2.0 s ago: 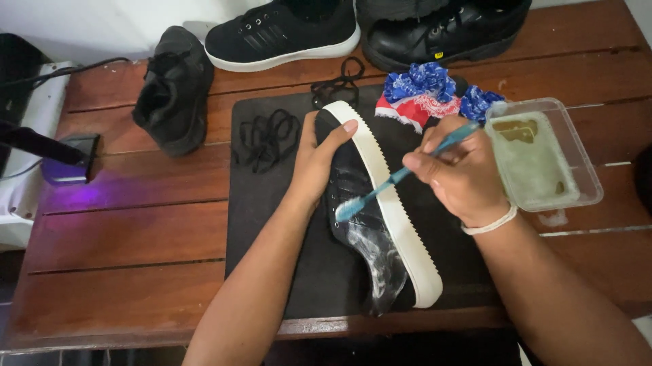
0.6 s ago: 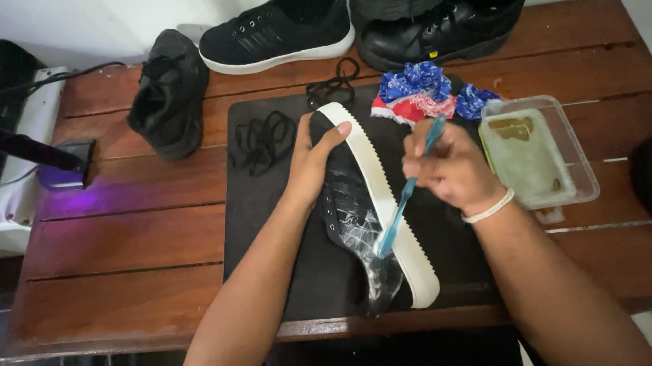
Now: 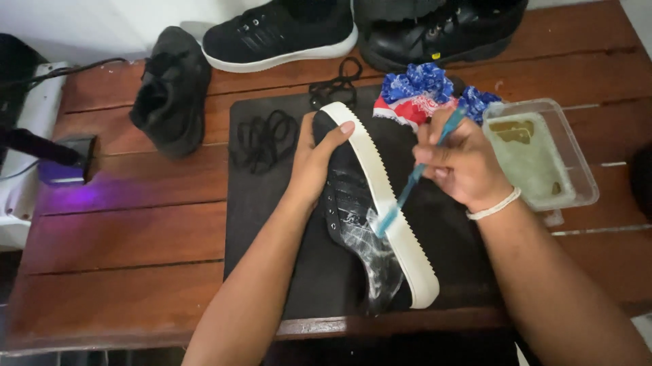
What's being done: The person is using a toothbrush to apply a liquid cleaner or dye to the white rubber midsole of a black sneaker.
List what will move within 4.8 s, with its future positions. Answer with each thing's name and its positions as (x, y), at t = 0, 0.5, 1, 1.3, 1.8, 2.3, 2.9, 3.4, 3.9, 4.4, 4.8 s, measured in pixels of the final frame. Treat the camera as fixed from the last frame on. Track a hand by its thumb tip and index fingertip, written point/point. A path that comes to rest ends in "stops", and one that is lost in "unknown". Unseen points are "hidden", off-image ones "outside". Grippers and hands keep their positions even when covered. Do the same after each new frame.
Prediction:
blue toothbrush: (419, 171) (414, 159) (410, 179) (412, 178) (418, 158) (416, 159) (414, 151) (419, 155) (419, 157) (429, 156) (437, 149)
left hand: (359, 123)/(339, 114) (360, 123)/(338, 115) (344, 124)/(335, 114) (356, 125)/(349, 125) (367, 127)/(352, 129) (365, 123)/(348, 123) (368, 122)/(345, 122) (367, 124)/(344, 122) (369, 144)/(343, 124) (365, 138)/(340, 125) (366, 138)/(338, 125)
right hand: (416, 152)/(435, 140) (419, 142)/(436, 133) (407, 162)/(427, 147) (410, 161)/(431, 149) (422, 140)/(440, 134) (420, 140)/(438, 138) (422, 134)/(438, 133) (428, 134)/(441, 133) (427, 136)/(440, 133) (436, 138)/(449, 133) (444, 135)/(458, 129)

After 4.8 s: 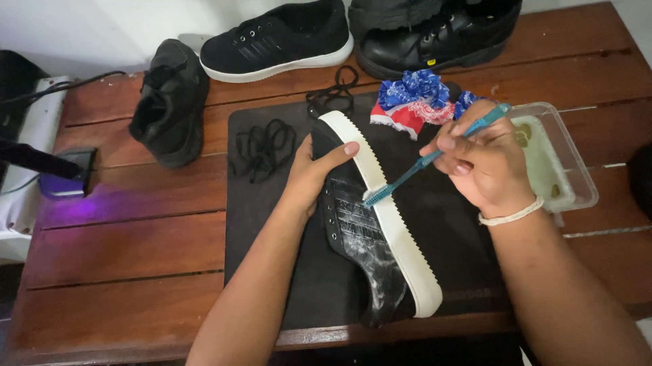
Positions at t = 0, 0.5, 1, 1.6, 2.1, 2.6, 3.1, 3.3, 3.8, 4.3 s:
blue toothbrush: (436, 155) (439, 157) (438, 171) (431, 173) (417, 172) (413, 156) (389, 149) (375, 128) (386, 129) (391, 138)
left hand: (365, 145)/(337, 132) (365, 143)/(335, 129) (365, 143)/(332, 130) (367, 142)/(332, 130) (370, 141)/(333, 128) (372, 140)/(333, 128) (369, 141)/(331, 128) (352, 141)/(344, 127) stops
right hand: (442, 140)/(456, 134) (443, 143)/(458, 136) (437, 157)/(452, 146) (430, 154)/(447, 144) (420, 151)/(433, 144) (421, 135)/(437, 134) (393, 129)/(399, 101) (369, 111)/(390, 60) (390, 103)/(397, 103) (393, 112)/(405, 106)

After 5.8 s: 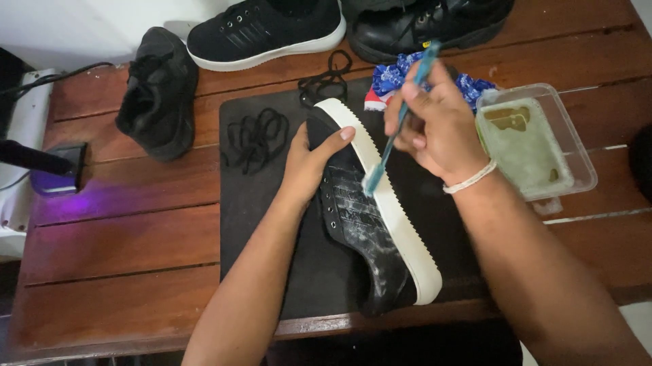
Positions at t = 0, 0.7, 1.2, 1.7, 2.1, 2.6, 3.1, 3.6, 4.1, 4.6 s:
blue toothbrush: (400, 117) (410, 106) (390, 131) (395, 129) (400, 108) (401, 112) (393, 119) (401, 104) (394, 113) (380, 130)
right hand: (404, 85)/(409, 87) (418, 71)/(422, 79) (387, 99)/(393, 97) (395, 95)/(401, 95) (412, 75)/(417, 78) (406, 80)/(413, 80) (399, 85)/(404, 88) (413, 73)/(415, 79) (401, 85)/(407, 84) (381, 103)/(390, 103)

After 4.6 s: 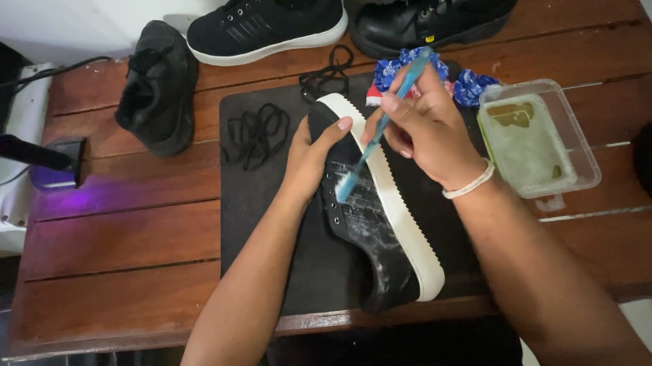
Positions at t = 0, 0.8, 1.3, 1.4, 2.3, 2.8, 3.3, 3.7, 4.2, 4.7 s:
blue toothbrush: (383, 124) (392, 111) (385, 137) (392, 122) (390, 137) (394, 137) (414, 101) (621, 71) (582, 80) (568, 83)
black sneaker with ridged white sole: (372, 202) (372, 202) (371, 201) (372, 202) (371, 202) (371, 202) (371, 202) (365, 203) (363, 208) (361, 209)
right hand: (385, 96)/(393, 97) (399, 82)/(405, 83) (385, 105)/(393, 107) (396, 83)/(402, 89) (387, 108)/(389, 106) (392, 111)/(390, 105) (425, 71)/(432, 71) (632, 52)/outside (598, 54)/(614, 67) (590, 56)/(600, 65)

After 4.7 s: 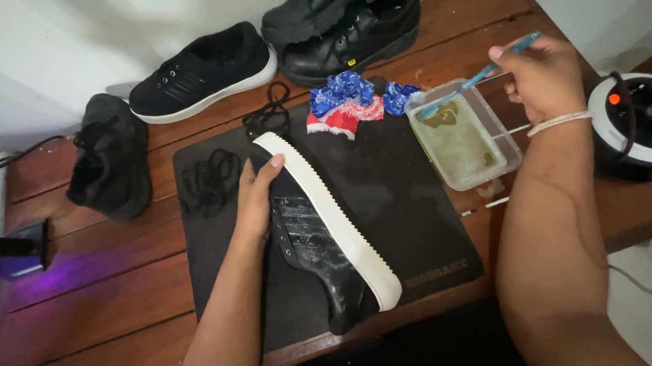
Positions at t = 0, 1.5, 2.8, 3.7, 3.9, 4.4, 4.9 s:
blue toothbrush: (480, 76) (484, 113) (476, 59) (482, 55) (480, 56) (473, 47) (351, 137)
black sneaker with ridged white sole: (318, 233) (319, 234) (323, 228) (323, 228) (324, 227) (327, 228) (332, 242)
left hand: (279, 158)/(277, 142) (278, 158)/(277, 144) (279, 155)/(280, 146) (280, 155)/(280, 144) (280, 154)/(281, 146) (278, 157)/(278, 145) (293, 164)/(284, 143)
right hand: (491, 51)/(501, 56) (481, 98)/(485, 98) (476, 33)/(485, 35) (483, 27)/(502, 29) (477, 28)/(491, 34) (493, 20)/(510, 26) (370, 88)/(366, 98)

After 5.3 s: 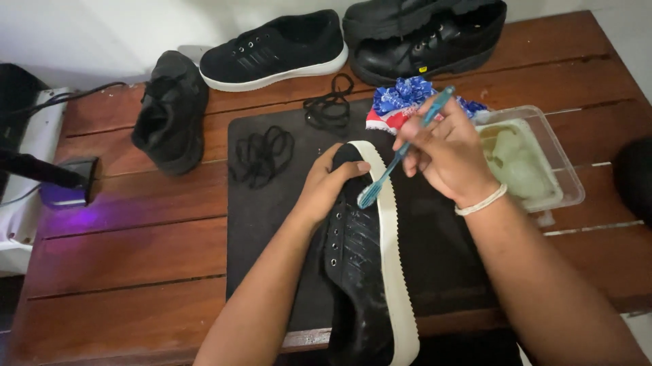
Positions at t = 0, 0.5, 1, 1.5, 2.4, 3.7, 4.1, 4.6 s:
blue toothbrush: (406, 146) (417, 142) (407, 154) (406, 156) (410, 139) (399, 147) (401, 169) (404, 171)
left hand: (368, 163)/(365, 157) (368, 160)/(366, 159) (364, 152)/(364, 161) (364, 137)/(353, 137) (350, 146)/(365, 156) (352, 147)/(364, 158) (350, 147)/(352, 165) (361, 142)/(351, 142)
right hand: (409, 124)/(422, 111) (419, 114)/(433, 106) (407, 129)/(416, 113) (403, 132)/(414, 117) (411, 116)/(422, 114) (398, 129)/(415, 120) (397, 150)/(410, 134) (399, 157)/(408, 132)

